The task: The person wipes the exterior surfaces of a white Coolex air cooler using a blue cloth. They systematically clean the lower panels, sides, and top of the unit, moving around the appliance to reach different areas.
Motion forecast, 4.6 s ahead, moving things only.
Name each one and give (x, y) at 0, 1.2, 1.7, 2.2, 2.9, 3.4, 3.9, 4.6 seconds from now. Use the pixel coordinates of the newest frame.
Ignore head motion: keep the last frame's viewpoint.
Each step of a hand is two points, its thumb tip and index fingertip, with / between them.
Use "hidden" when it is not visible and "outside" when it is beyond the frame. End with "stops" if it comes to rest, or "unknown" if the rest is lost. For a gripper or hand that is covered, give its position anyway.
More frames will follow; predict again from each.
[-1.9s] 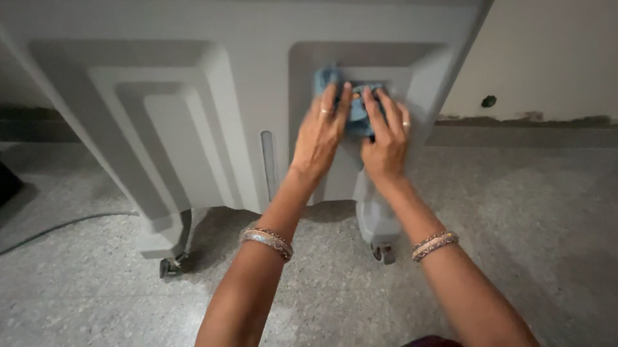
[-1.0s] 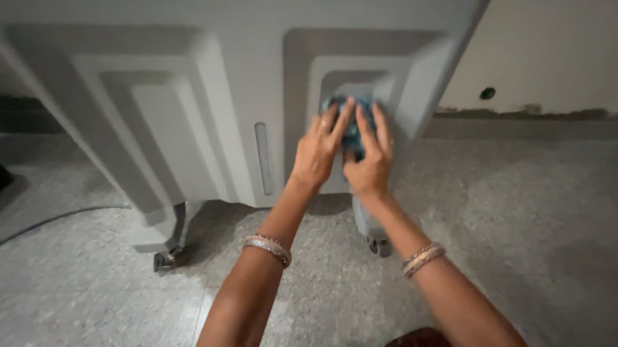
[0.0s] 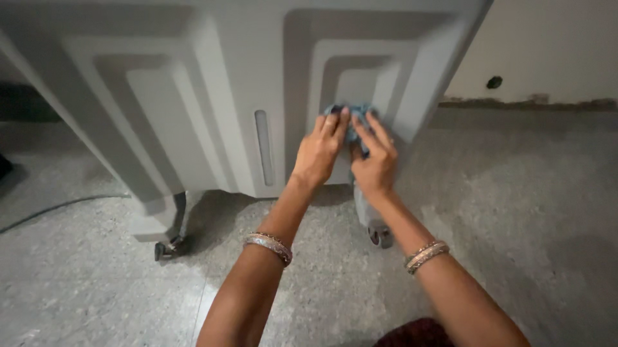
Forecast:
blue cloth: (351, 123) (354, 114) (359, 107) (356, 118) (344, 160) (342, 167) (345, 168) (348, 167)
left hand: (331, 143)/(343, 108) (335, 137)/(344, 105) (342, 129)/(345, 98) (334, 143)/(341, 114) (329, 178)/(336, 156) (323, 183)/(331, 162) (324, 187)/(334, 165) (329, 183)/(338, 164)
right hand: (355, 142)/(355, 118) (356, 138)/(356, 113) (359, 129)/(358, 106) (357, 144)/(354, 120) (346, 181)/(342, 159) (345, 187)/(339, 167) (349, 188)/(341, 168) (354, 188)/(345, 166)

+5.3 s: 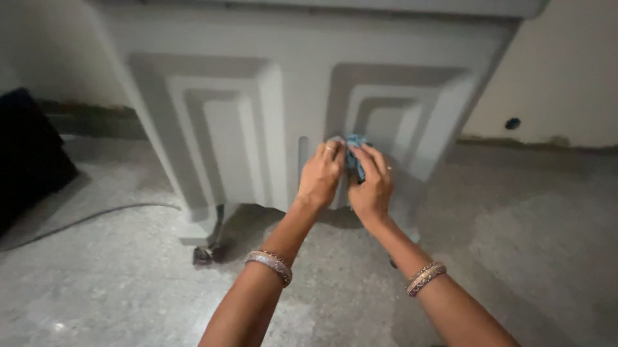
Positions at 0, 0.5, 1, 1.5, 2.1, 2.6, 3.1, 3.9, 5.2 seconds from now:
blue cloth: (353, 154) (298, 43) (289, 67) (285, 28) (312, 32) (311, 42) (304, 41) (287, 98) (292, 136)
left hand: (336, 165)/(343, 145) (273, 66)/(282, 27) (267, 87)/(273, 53) (263, 56)/(265, 17) (284, 49)/(293, 9) (281, 61)/(291, 26) (273, 65)/(280, 29) (263, 110)/(279, 86) (268, 153)/(281, 132)
right hand: (356, 171)/(354, 147) (305, 70)/(293, 33) (298, 95)/(280, 58) (295, 62)/(277, 22) (318, 61)/(309, 18) (320, 70)/(308, 32) (315, 65)/(301, 24) (305, 117)/(285, 85) (304, 159)/(287, 132)

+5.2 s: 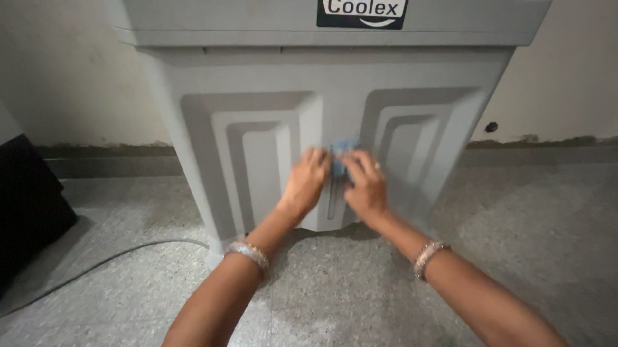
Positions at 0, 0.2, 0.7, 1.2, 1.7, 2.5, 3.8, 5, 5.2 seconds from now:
blue cloth: (340, 158) (338, 163) (337, 176) (335, 181) (335, 191) (334, 211) (338, 205) (284, 129) (283, 151)
left hand: (317, 176)/(329, 155) (315, 179)/(327, 159) (314, 189)/(326, 171) (314, 193)/(325, 175) (310, 206)/(325, 187) (317, 215)/(328, 207) (317, 218)/(327, 206) (264, 159)/(275, 124) (262, 163)/(274, 138)
right hand: (352, 178)/(338, 155) (353, 179)/(339, 159) (351, 188)/(337, 168) (350, 194)/(336, 174) (351, 203)/(336, 186) (345, 226)/(332, 207) (349, 221)/(339, 205) (300, 145)/(287, 121) (295, 162)/(283, 140)

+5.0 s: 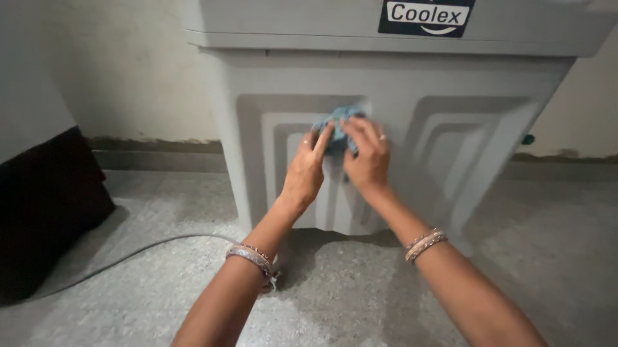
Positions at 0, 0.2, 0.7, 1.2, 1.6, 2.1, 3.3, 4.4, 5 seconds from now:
blue cloth: (338, 128) (333, 150) (329, 156) (332, 149) (340, 163) (339, 174) (331, 169) (328, 175) (328, 203)
left hand: (314, 157)/(329, 123) (310, 162)/(325, 137) (312, 163)/(309, 143) (322, 171)/(317, 132) (324, 179)/(329, 145) (323, 189)/(329, 162) (312, 188)/(322, 166) (308, 191)/(317, 174) (318, 225)/(320, 201)
right hand: (352, 146)/(343, 121) (345, 162)/(336, 139) (346, 164)/(334, 145) (345, 164)/(335, 141) (348, 175)/(342, 154) (347, 185)/(339, 165) (344, 188)/(334, 168) (344, 195)/(332, 177) (341, 212)/(329, 200)

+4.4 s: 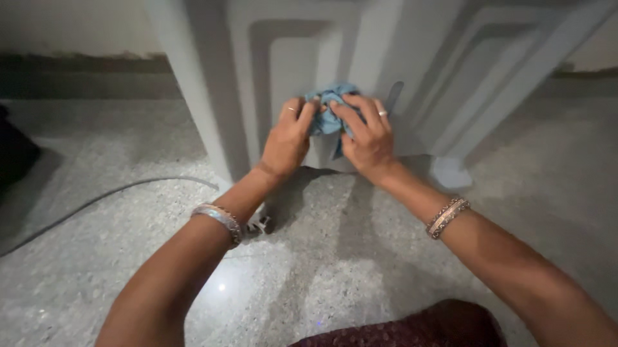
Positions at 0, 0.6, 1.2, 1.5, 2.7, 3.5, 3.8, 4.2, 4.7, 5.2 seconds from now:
blue cloth: (329, 109) (327, 145) (321, 170) (321, 138) outside outside outside outside outside outside
left hand: (300, 130)/(313, 107) (313, 172)/(316, 143) (301, 180)/(312, 160) (305, 158)/(307, 126) outside outside outside outside outside outside
right hand: (351, 135)/(337, 112) (344, 156)/(330, 142) (335, 176)/(319, 164) (340, 150)/(324, 128) outside outside outside outside outside outside

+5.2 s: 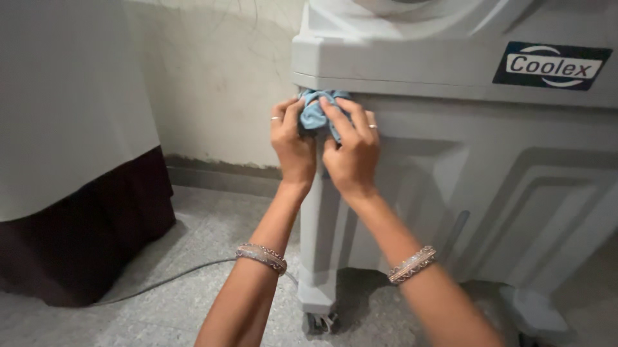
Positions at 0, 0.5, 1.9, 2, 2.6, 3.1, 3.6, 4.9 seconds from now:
blue cloth: (318, 111) (318, 133) (324, 173) (327, 149) (334, 158) (345, 159) (365, 162) (330, 195)
left hand: (304, 124)/(302, 101) (312, 159)/(303, 121) (305, 190)/(316, 168) (307, 170)/(317, 149) (314, 178)/(326, 154) (332, 178)/(341, 156) (348, 180)/(357, 162) (308, 204)/(322, 190)
right hand: (334, 134)/(323, 101) (334, 155)/(323, 123) (338, 192)/(327, 165) (336, 168)/(335, 142) (342, 177)/(340, 153) (367, 178)/(350, 152) (373, 184)/(369, 159) (347, 213)/(331, 189)

